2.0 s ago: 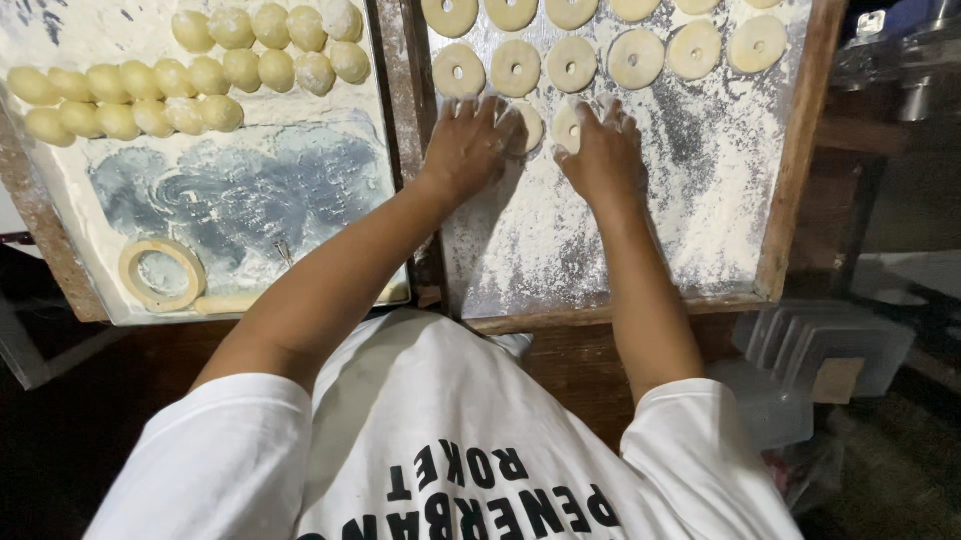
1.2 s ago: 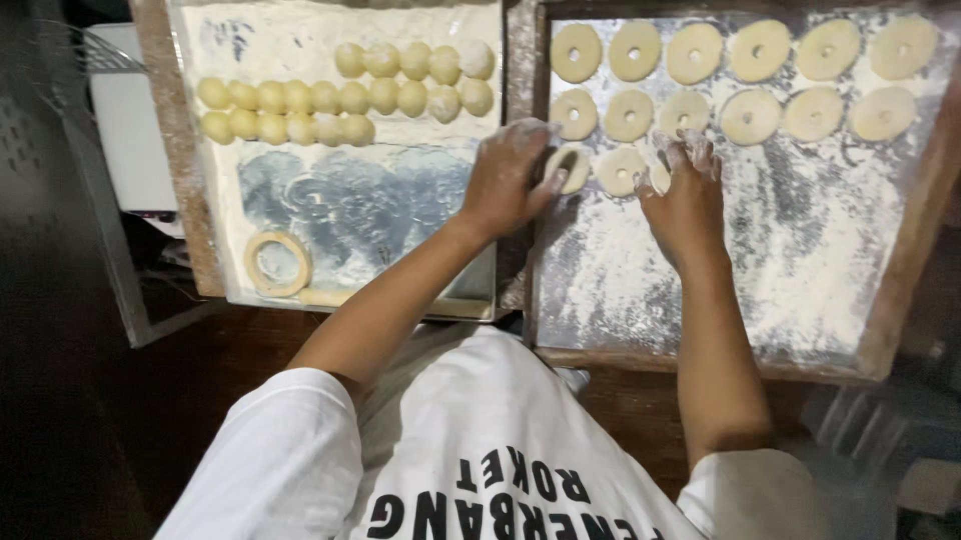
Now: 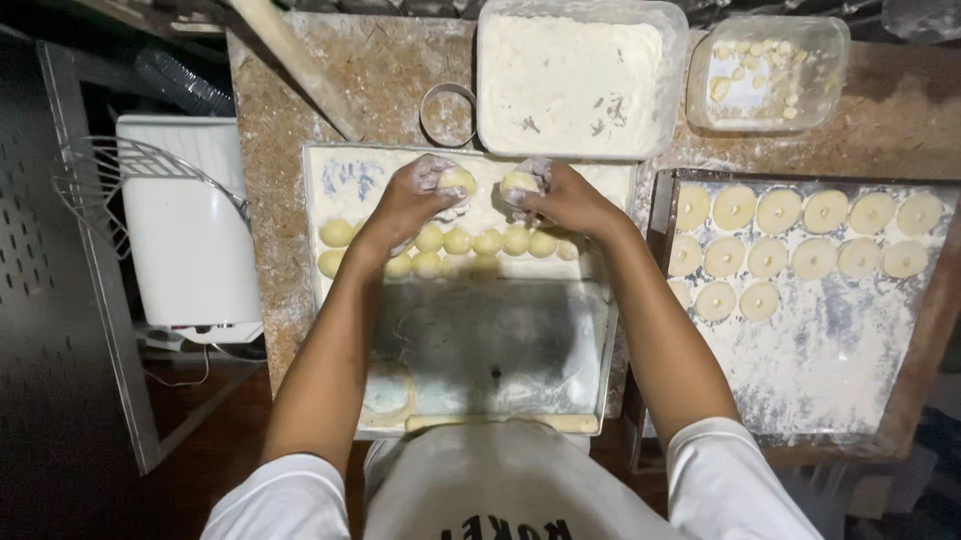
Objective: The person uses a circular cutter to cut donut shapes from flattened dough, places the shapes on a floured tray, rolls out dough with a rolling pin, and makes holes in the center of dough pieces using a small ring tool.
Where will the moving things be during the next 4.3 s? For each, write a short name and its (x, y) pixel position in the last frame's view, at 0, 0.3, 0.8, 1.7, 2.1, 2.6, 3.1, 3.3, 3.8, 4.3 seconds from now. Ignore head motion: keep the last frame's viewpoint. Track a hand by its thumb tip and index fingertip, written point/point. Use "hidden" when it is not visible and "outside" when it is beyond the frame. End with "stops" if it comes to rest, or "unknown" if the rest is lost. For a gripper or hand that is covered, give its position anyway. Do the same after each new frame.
dough piece: (456, 183) (538, 62) hidden hidden hidden (535, 158) (493, 236) (478, 265) (443, 331) (443, 331)
dough piece: (518, 185) (583, 98) hidden hidden hidden (618, 166) (566, 289) (551, 323) stops
left hand: (462, 191)/(458, 160) (529, 88)/(541, 61) (509, 139)/(518, 109) (506, 100)/(516, 96) (507, 104)/(519, 88) (539, 140)/(551, 133) (497, 364)/(488, 330) (496, 335)/(487, 292) (432, 340)/(414, 313) (418, 301)/(396, 275)
right hand: (514, 200)/(510, 184) (567, 115)/(577, 105) (545, 135)/(544, 123) (552, 140)/(560, 135) (532, 147)/(542, 128) (587, 179)/(594, 158) (529, 303)/(547, 273) (547, 236)/(547, 194) (536, 224)/(543, 206) (511, 54)/(507, 37)

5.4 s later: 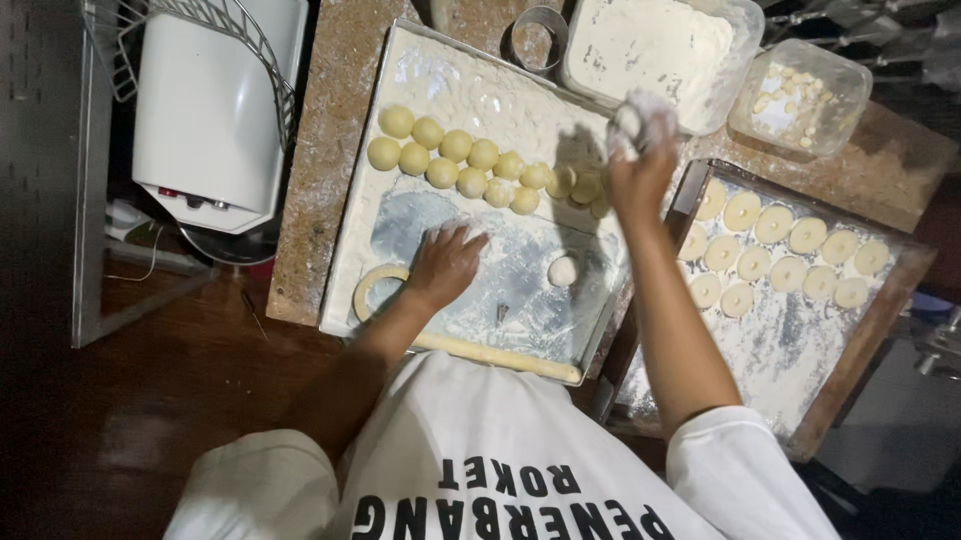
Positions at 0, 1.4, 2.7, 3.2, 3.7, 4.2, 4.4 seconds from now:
dough piece: (476, 246) (476, 246) hidden hidden (463, 259) stops
dough piece: (563, 270) (554, 279) (548, 285) stops
dough piece: (629, 123) hidden (508, 271) stops
left hand: (474, 257)/(486, 237) (508, 285)/(516, 257) (473, 276)/(497, 246) (458, 267)/(480, 241) stops
right hand: (604, 137)/(613, 103) (550, 302)/(560, 269) (551, 306)/(551, 274) (542, 300)/(560, 270) (549, 300)/(562, 267) (538, 308)/(549, 269) (506, 297)/(507, 262)

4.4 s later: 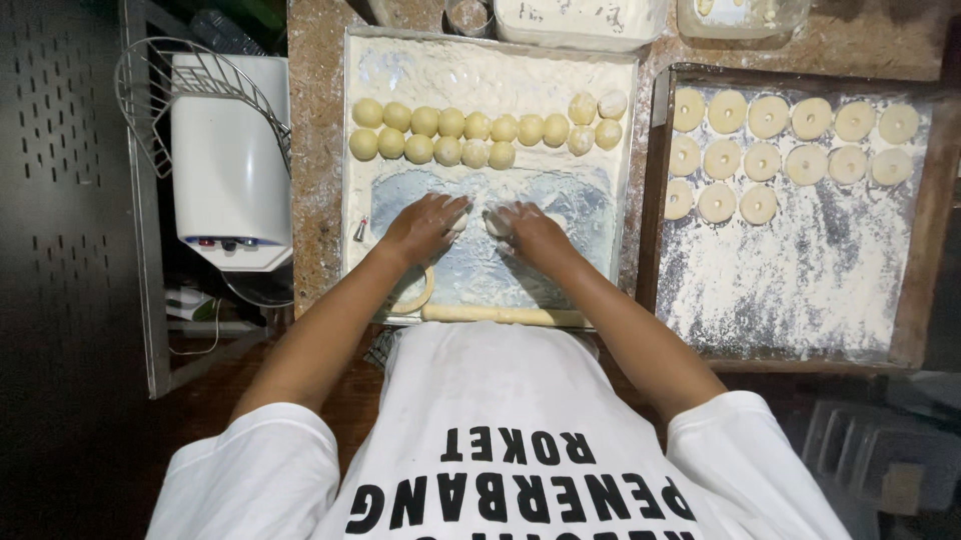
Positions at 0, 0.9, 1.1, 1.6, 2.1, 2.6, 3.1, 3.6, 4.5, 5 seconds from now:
wooden rolling pin: (508, 315) (508, 315) (508, 315) (508, 315) (508, 315) (508, 315) (495, 310) (512, 230) (516, 199) (520, 186)
left hand: (453, 230)/(470, 198) (498, 236)/(517, 214) (503, 232)/(520, 216) (467, 240)/(482, 196) (446, 230)/(465, 201) (450, 256)/(447, 212) (445, 284)/(437, 267) (455, 198)/(444, 204) (483, 194)/(462, 165) (498, 160)/(463, 120)
right hand: (507, 249)/(499, 214) (555, 249)/(547, 216) (554, 248)/(551, 220) (556, 252)/(554, 225) (553, 249)/(552, 222) (561, 268)/(577, 225) (572, 325)/(577, 313) (574, 229)/(581, 227) (559, 224)/(587, 188) (549, 174)/(596, 148)

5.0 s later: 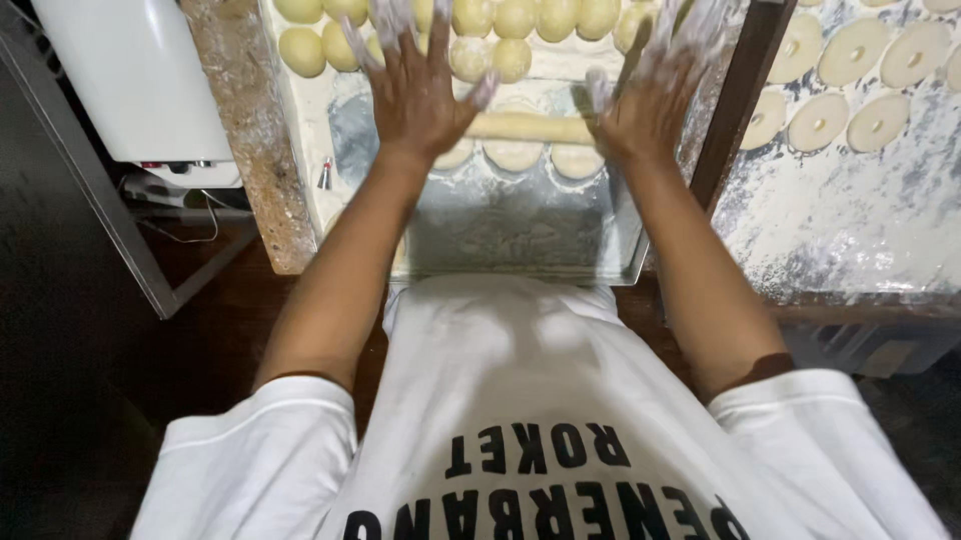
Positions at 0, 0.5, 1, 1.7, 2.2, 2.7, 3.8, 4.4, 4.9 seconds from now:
dough piece: (452, 152) (452, 152) (452, 152) (458, 142) (441, 168) (441, 150) (435, 183) (440, 182) (440, 171)
dough piece: (577, 156) (577, 156) (577, 156) (573, 169) (583, 186) (581, 210) stops
dough piece: (514, 150) (514, 150) (514, 150) (514, 150) (514, 150) (509, 171) (499, 206) stops
wooden rolling pin: (529, 127) (522, 170) (516, 208) (480, 325) stops

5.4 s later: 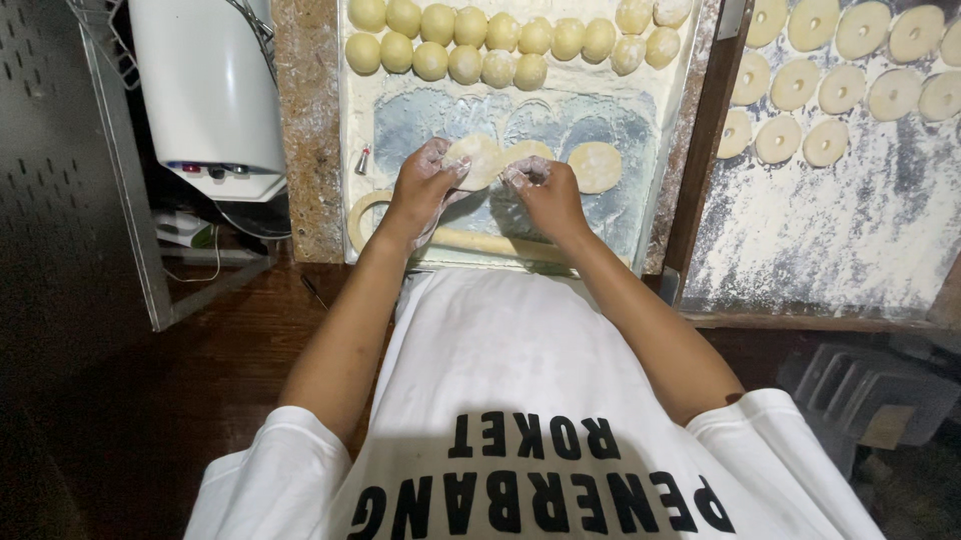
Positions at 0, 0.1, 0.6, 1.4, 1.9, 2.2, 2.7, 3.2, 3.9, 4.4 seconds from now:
dough piece: (471, 160) (472, 161) (458, 163) (451, 161) (451, 161) (451, 161) (451, 161) (458, 173) (458, 163) (458, 163)
wooden rolling pin: (506, 246) (506, 246) (514, 248) (534, 252) (534, 252) (534, 252) (528, 252) (519, 248) (531, 189) (536, 149)
left hand: (465, 161)/(458, 154) (464, 159)/(458, 154) (457, 163)/(454, 150) (512, 199)/(546, 176) (516, 214)/(542, 181) (516, 217)/(543, 187) (481, 257)/(481, 222) (462, 187)/(467, 164) (468, 196)/(471, 172) (509, 154)/(470, 89)
right hand: (508, 175)/(506, 174) (510, 174)/(507, 176) (562, 229)/(569, 232) (619, 173)/(624, 163) (568, 192)/(574, 158) (563, 201)/(570, 166) (578, 268)/(587, 228) (591, 261)/(592, 240) (589, 216)/(592, 186) (571, 160)/(623, 121)

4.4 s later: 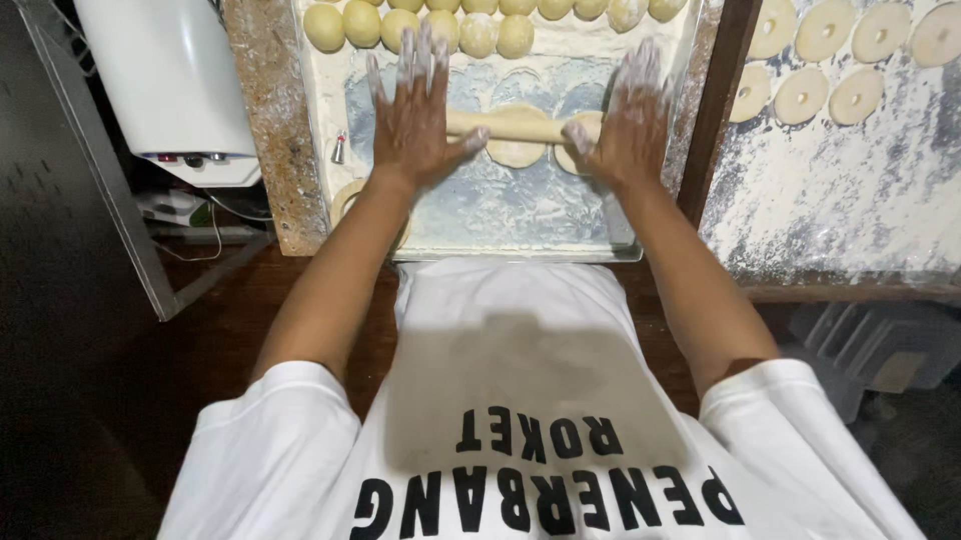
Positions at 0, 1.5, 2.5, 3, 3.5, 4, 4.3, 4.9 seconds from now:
dough piece: (436, 149) (436, 149) (435, 154) (425, 158) (438, 161) (412, 156) (442, 165) (411, 89)
wooden rolling pin: (521, 129) (506, 248) (500, 249) (508, 240) (513, 236) (513, 244) (512, 245) (518, 219)
wooden ring cutter: (369, 216) (416, 173) (434, 147) (426, 151) (438, 154) (417, 155) (441, 159) (410, 93)
left hand: (491, 137)/(445, 61) (447, 213)/(414, 144) (457, 190)/(408, 131) (448, 189)/(406, 125) (456, 189)/(419, 127) (443, 185)/(395, 131) (454, 190)/(419, 128) (450, 159)/(401, 99)
right hand: (563, 134)/(621, 85) (569, 242)/(588, 233) (568, 245)/(592, 219) (592, 213)/(609, 201) (602, 212)/(618, 201) (594, 221)/(608, 211) (602, 215)/(619, 202) (597, 205)/(620, 188)

